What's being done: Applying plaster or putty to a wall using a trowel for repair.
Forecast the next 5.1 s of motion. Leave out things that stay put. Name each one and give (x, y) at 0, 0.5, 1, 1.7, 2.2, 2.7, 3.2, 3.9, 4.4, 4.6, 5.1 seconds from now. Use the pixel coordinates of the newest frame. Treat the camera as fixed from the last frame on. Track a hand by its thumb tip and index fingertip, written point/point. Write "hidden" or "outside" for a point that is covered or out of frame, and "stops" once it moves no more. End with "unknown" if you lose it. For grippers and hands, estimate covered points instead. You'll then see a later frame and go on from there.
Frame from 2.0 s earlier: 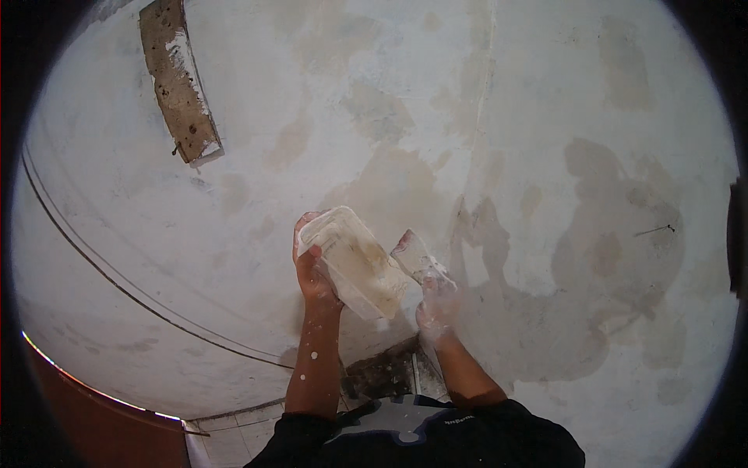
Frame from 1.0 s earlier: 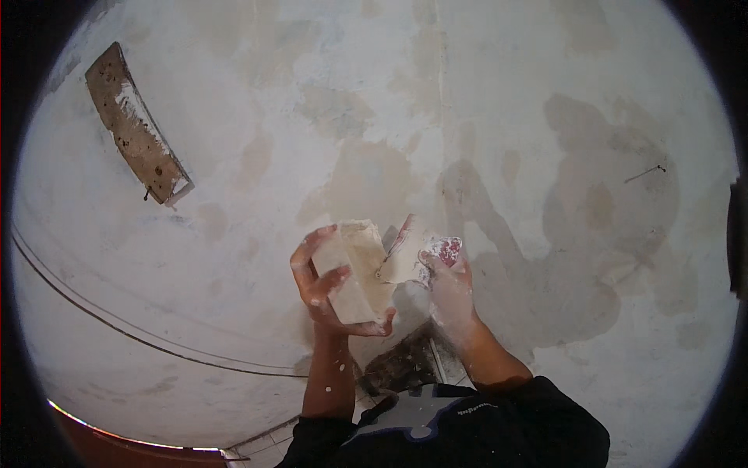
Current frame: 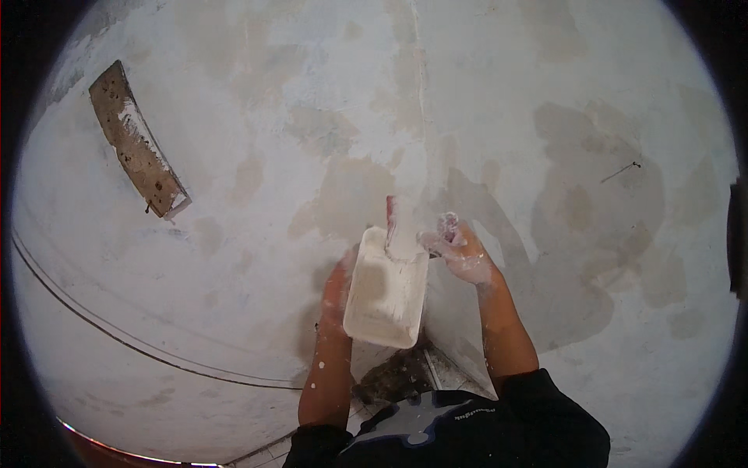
white plastic putty tub: (387, 290) (380, 272) (363, 259) (362, 257) (364, 258) (362, 257) (390, 281) (398, 294) (377, 298) (375, 291) (368, 252)
plaster-covered red scraper: (413, 232) (436, 229) (421, 255) (420, 247) (411, 240) (409, 239) (412, 230) (395, 225) (388, 235) (384, 245) (404, 203)
left hand: (341, 255)/(372, 245) (342, 249)/(362, 239) (328, 265)/(333, 240) (328, 264)/(333, 240) (323, 259)/(340, 236) (322, 260)/(339, 234) (350, 264)/(370, 245) (358, 250)/(384, 242) (352, 254)/(374, 245) (352, 248)/(374, 240) (326, 217)/(363, 207)
right hand: (425, 234)/(422, 237) (444, 244)/(443, 252) (421, 276)/(422, 276) (419, 278)/(419, 262) (413, 260)/(413, 256) (412, 254)/(411, 258) (415, 262)/(409, 248) (402, 237)/(407, 233) (398, 246)/(403, 232) (395, 256)/(398, 233) (416, 213)/(411, 203)

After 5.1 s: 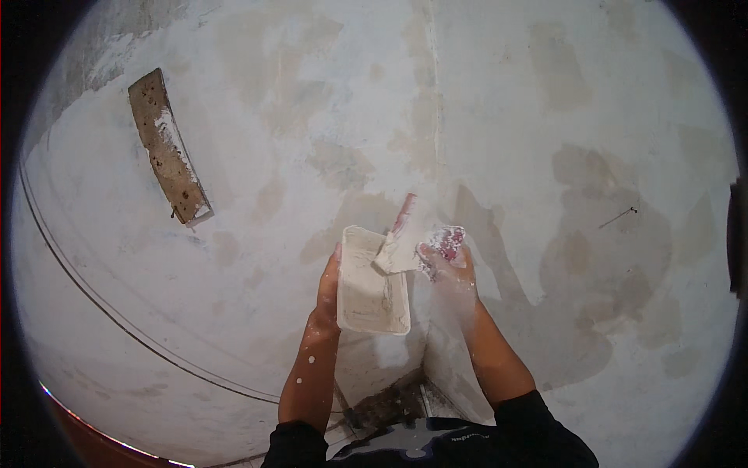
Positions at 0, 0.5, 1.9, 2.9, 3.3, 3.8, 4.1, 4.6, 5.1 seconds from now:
white plastic putty tub: (374, 282) (366, 277) (365, 266) (374, 268) (385, 268) (385, 267) (391, 265) stops
plaster-covered red scraper: (411, 240) (410, 230) (390, 266) (392, 270) (400, 254) (397, 264) (403, 253) stops
left hand: (338, 245)/(373, 240) (326, 247)/(352, 222) (327, 251)/(347, 220) (325, 241)/(362, 219) (342, 238)/(377, 218) (344, 231)/(386, 211) (347, 229)/(390, 210) (357, 228)/(396, 210) (356, 228)/(389, 216)
right hand: (421, 251)/(419, 241) (419, 248)/(419, 247) (396, 270)/(399, 267) (402, 270)/(407, 265) (412, 252)/(415, 250) (408, 266)/(409, 262) (414, 253)/(414, 251) (401, 258)/(405, 255) (406, 257)/(401, 252)

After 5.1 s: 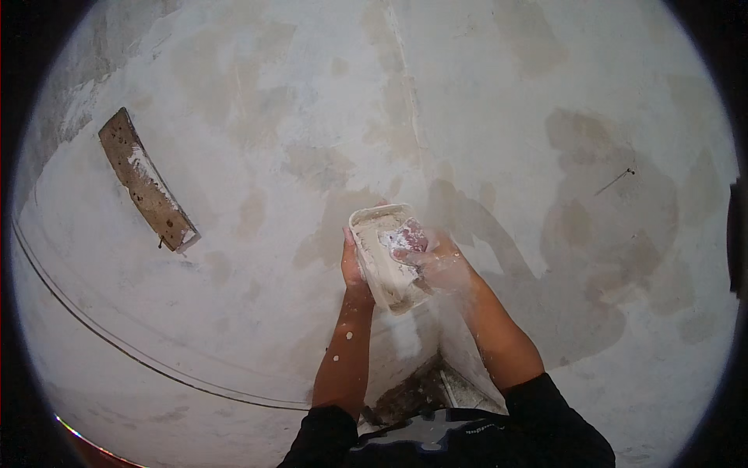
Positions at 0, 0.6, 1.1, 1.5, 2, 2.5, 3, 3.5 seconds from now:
white plastic putty tub: (389, 257) (369, 229) (272, 173) (213, 179) (206, 183) (182, 187) (187, 173) (187, 166)
plaster-covered red scraper: (392, 249) (425, 168) outside outside (247, 33) outside outside (259, 54)
left hand: (344, 228)/(376, 212) (316, 208)/(327, 180) (254, 183)/(226, 140) (207, 193)/(165, 159) (190, 182)/(158, 157) (177, 190)/(144, 154) (152, 191)/(138, 157) (155, 172)/(141, 146)
right hand: (396, 251)/(391, 246) (442, 156)/(435, 148) (343, 1)/outside (236, 9)/outside (254, 53)/(257, 50) outside outside (295, 38)/(282, 40)

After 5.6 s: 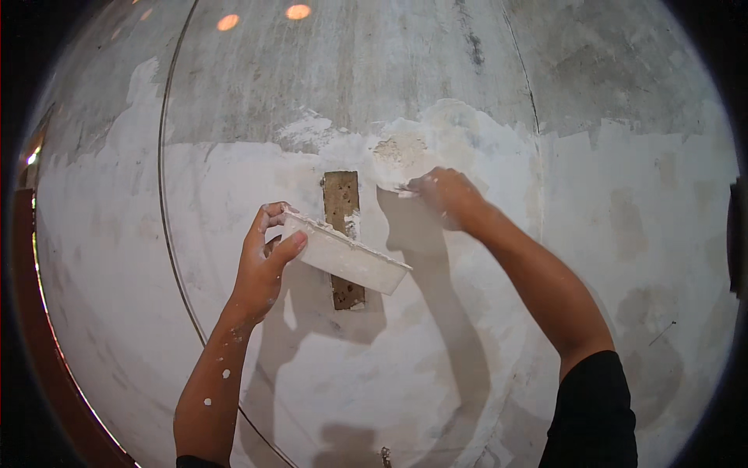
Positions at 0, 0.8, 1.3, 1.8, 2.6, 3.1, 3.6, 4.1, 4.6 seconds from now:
white plastic putty tub: (345, 253) (367, 251) (322, 229) (335, 226) (371, 240) (385, 237) (376, 234) (333, 240) (309, 240)
plaster-covered red scraper: (400, 190) (393, 161) (410, 210) (403, 121) (415, 88) (407, 127) (441, 215) (358, 104) (354, 151)
left hand: (303, 235)/(293, 211) (322, 239)/(319, 216) (264, 216)/(268, 198) (286, 212)/(278, 194) (332, 224)/(318, 203) (341, 224)/(336, 204) (326, 218)/(324, 203) (289, 227)/(274, 200) (263, 232)/(252, 211)
right hand: (430, 202)/(420, 191) (424, 166)/(411, 160) (431, 203)/(422, 203) (428, 139)/(418, 127) (440, 103)/(432, 95) (432, 130)/(423, 122) (462, 206)/(450, 204) (389, 116)/(382, 110) (379, 161)/(380, 161)

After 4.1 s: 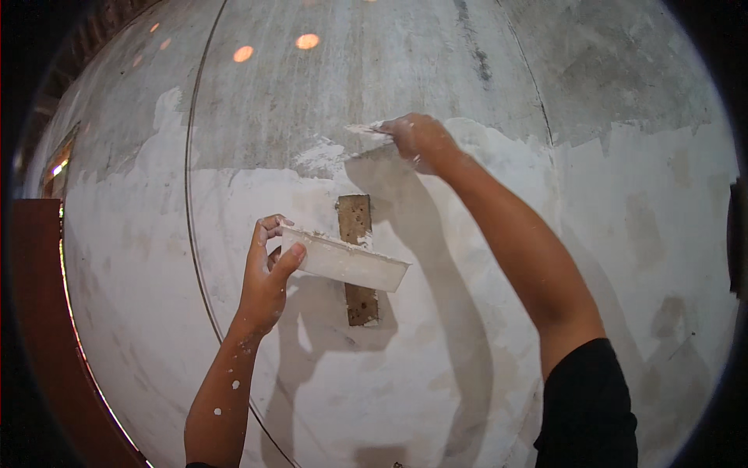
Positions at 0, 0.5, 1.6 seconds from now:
white plastic putty tub: (344, 259) (324, 259) (339, 264)
plaster-covered red scraper: (369, 130) (369, 175) (360, 130)
left hand: (301, 246)/(291, 223) (281, 251)/(272, 232) (300, 256)/(291, 231)
right hand: (400, 140)/(393, 135) (393, 184)/(394, 184) (380, 133)/(370, 122)

